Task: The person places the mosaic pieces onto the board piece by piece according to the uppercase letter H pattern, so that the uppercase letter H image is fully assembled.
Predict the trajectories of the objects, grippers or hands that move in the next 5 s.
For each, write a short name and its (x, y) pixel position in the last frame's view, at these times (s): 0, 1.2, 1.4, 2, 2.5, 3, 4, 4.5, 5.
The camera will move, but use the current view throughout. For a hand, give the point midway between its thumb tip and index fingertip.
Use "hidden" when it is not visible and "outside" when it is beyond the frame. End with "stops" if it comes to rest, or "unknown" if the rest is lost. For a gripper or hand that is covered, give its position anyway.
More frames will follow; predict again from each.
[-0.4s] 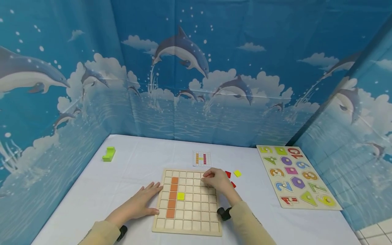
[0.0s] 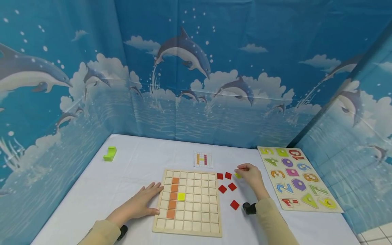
yellow square tile: (238, 176) (238, 174) (238, 173) (239, 175) (220, 179) (197, 190) (190, 197) stops
right hand: (243, 170) (246, 175) (245, 176) (247, 176) (227, 179) (204, 189) (196, 196) stops

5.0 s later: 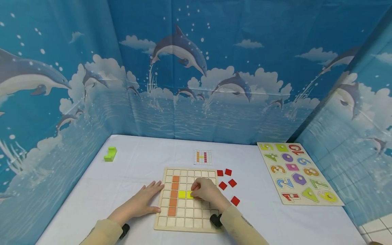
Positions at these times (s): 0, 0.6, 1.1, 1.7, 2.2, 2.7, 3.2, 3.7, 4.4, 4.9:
red square tile: (235, 201) (235, 201) (235, 201) (235, 199) (236, 198) (235, 198) (227, 191) (210, 179) (199, 178) (198, 179)
right hand: (198, 193) (228, 190) (243, 195) (240, 199) (240, 200) (240, 201) (234, 192) (217, 180) (205, 176) (204, 178)

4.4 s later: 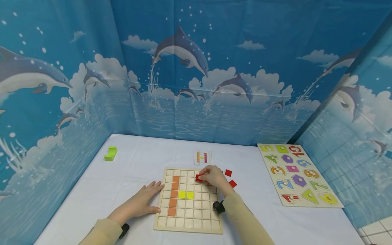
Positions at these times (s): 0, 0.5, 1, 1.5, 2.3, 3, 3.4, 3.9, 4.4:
right hand: (205, 177) (204, 178) (204, 179) (208, 177) (241, 179) (240, 181) (239, 182) (239, 185) (236, 182)

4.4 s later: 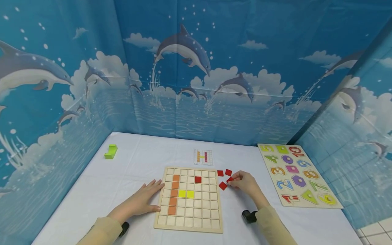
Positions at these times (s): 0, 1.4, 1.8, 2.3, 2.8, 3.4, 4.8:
red square tile: (231, 179) (199, 186) stops
right hand: (236, 182) (205, 184) (203, 185) (204, 185) (217, 179) (233, 180) (229, 186)

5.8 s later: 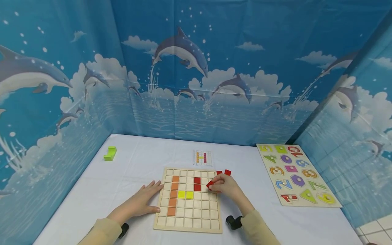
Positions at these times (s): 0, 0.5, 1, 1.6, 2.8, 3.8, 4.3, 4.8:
red square tile: (210, 185) (198, 193) stops
red square tile: (227, 172) (227, 172) (227, 172) (227, 172) (227, 172) (229, 171) (230, 171) (211, 188)
right hand: (217, 184) (204, 193) (203, 194) (204, 194) (236, 167) (233, 173) (235, 172) (215, 190)

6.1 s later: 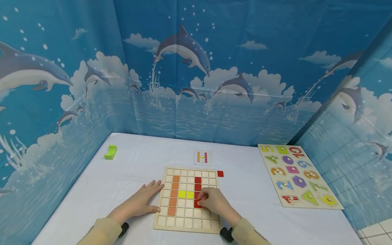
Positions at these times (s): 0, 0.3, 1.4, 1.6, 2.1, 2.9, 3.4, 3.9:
red square tile: (220, 174) (220, 174) (220, 174) (220, 174) (220, 174) (222, 174) (224, 177) (219, 190)
right hand: (203, 203) (204, 203) (230, 170) (229, 169) (228, 169) (227, 175) (231, 179) (226, 190)

